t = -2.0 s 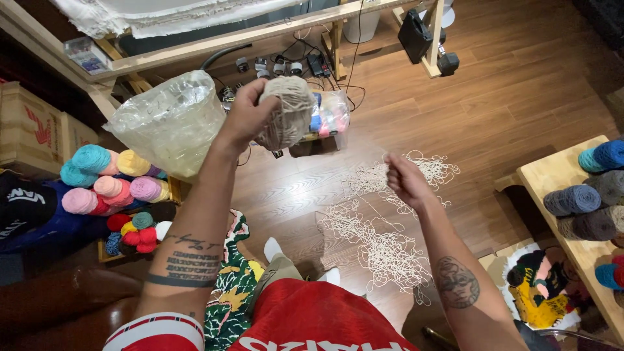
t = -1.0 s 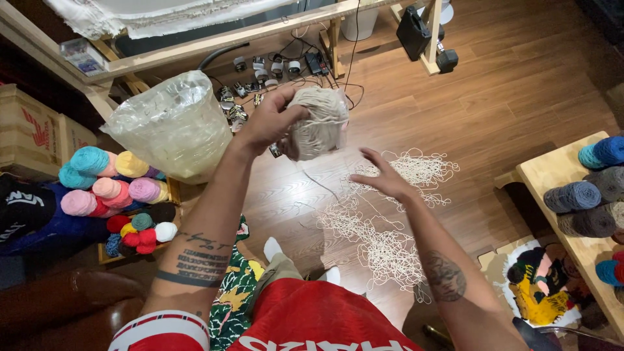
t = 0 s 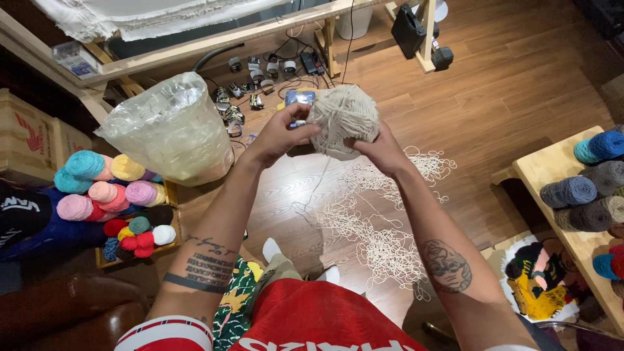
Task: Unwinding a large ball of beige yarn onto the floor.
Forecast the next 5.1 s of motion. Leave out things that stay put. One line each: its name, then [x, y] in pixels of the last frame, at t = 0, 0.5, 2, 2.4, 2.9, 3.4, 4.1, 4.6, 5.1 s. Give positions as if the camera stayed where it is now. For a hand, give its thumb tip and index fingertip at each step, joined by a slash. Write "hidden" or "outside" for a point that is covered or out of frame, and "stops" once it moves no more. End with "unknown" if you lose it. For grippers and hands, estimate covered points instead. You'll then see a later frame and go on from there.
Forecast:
ball of beige yarn: [343, 122] [329, 130] [307, 115] [297, 117] [316, 117] [319, 103] [297, 153] [290, 120] [299, 128]
left hand: [321, 131]/[319, 114] [311, 117]/[324, 107] [292, 105]/[302, 98] [291, 110]/[299, 105] [308, 106]/[317, 97] [287, 94]/[299, 85] [301, 134]/[310, 110] [280, 96]/[285, 81] [294, 117]/[304, 93]
right hand: [343, 145]/[349, 111] [334, 181]/[326, 150] [337, 170]/[353, 132] [366, 153]/[362, 156] [334, 181]/[342, 146] [344, 168]/[339, 174] [389, 145]/[391, 138] [396, 204]/[406, 205] [345, 155]/[341, 157]

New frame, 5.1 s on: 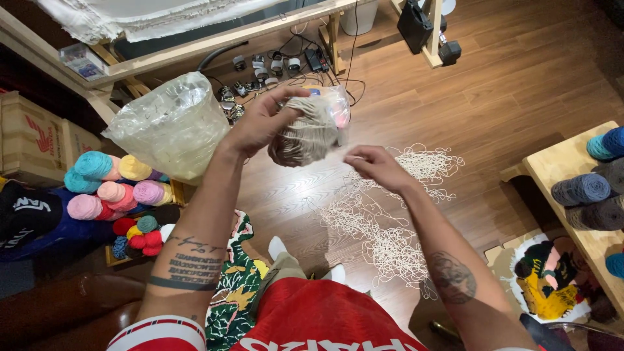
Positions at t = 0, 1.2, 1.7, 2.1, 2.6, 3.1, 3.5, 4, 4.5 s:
ball of beige yarn: [304, 132] [290, 115] [311, 112] [338, 131] [329, 139] [306, 112] [295, 94] [295, 112] [283, 99]
left hand: [299, 120]/[309, 96] [280, 100]/[291, 86] [301, 99]/[308, 86] [334, 126]/[329, 118] [321, 128]/[330, 125] [288, 102]/[297, 93] [278, 79]/[284, 78] [280, 106]/[291, 94] [268, 90]/[275, 79]
right hand: [350, 157]/[346, 160] [399, 175]/[397, 182] [359, 207]/[369, 180] [331, 150]/[338, 121] [372, 134]/[357, 128] [389, 186]/[395, 201] [398, 199]/[418, 187] [360, 156]/[357, 159] [403, 206]/[415, 201]

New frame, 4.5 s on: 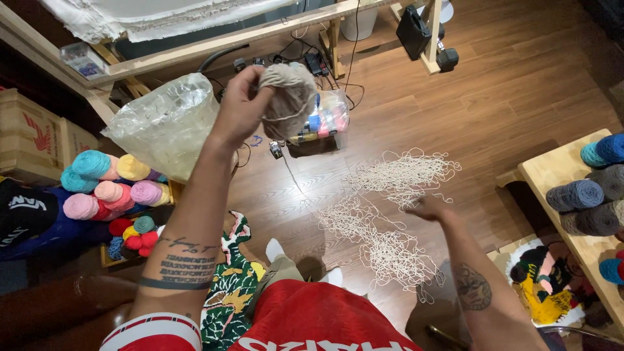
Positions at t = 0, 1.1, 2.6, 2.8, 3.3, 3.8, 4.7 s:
ball of beige yarn: [288, 100] [307, 98] [302, 114] [302, 103] [346, 132] [355, 151] [320, 137]
left hand: [273, 91]/[280, 80] [297, 93]/[299, 84] [291, 104]/[297, 92] [292, 100]/[295, 88] [331, 119]/[334, 110] [321, 168]/[321, 122] [314, 133]/[318, 134]
right hand: [402, 209]/[414, 203] [399, 194]/[416, 182] [359, 184]/[359, 192] [368, 211]/[373, 218] [347, 169]/[368, 121] [368, 152]/[362, 133] [380, 156]/[371, 161]

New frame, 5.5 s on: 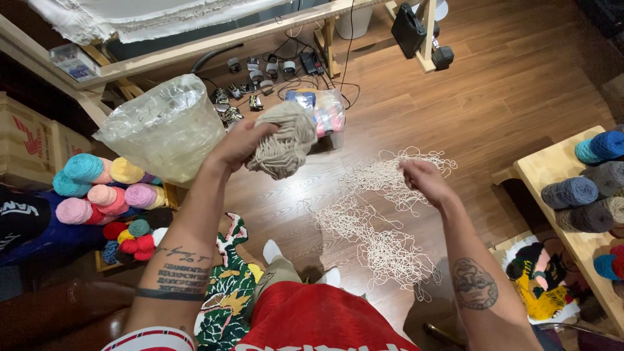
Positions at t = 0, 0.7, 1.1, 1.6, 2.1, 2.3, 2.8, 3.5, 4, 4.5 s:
ball of beige yarn: [284, 139] [266, 176] [285, 151] [308, 143] [265, 132] [269, 122] [229, 85] [300, 135] [280, 127] [265, 144]
left hand: [279, 134]/[281, 133] [272, 162]/[279, 149] [292, 141]/[292, 123] [299, 137]/[302, 120] [262, 123]/[260, 106] [258, 117]/[262, 103] [208, 79]/[206, 80] [296, 129]/[302, 113] [270, 122]/[277, 107] [271, 135]/[270, 116]
right hand: [402, 165]/[401, 172] [475, 161]/[472, 163] [405, 171]/[415, 150] [330, 171]/[326, 176] [472, 175]/[463, 179] [482, 174]/[475, 178] [463, 209]/[465, 211] [337, 152]/[334, 143] [450, 169]/[450, 172] [420, 167]/[428, 160]

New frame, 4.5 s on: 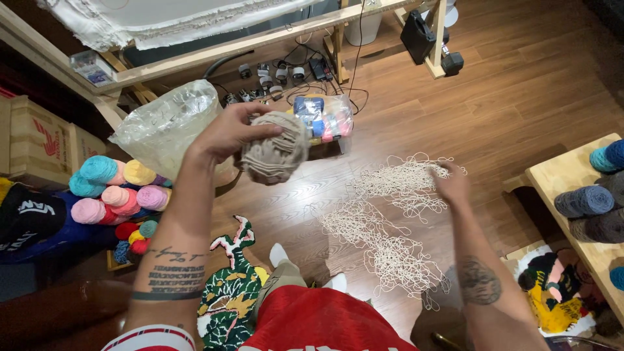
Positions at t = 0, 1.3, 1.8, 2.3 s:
ball of beige yarn: [274, 147] [330, 167] [304, 174] [287, 151]
left hand: [280, 139]/[279, 119] [330, 152]/[341, 136] [317, 151]/[310, 144] [291, 110]/[291, 124]
right hand: [427, 173]/[436, 166] [351, 172]/[352, 149] [392, 151]/[388, 160] [449, 194]/[458, 200]

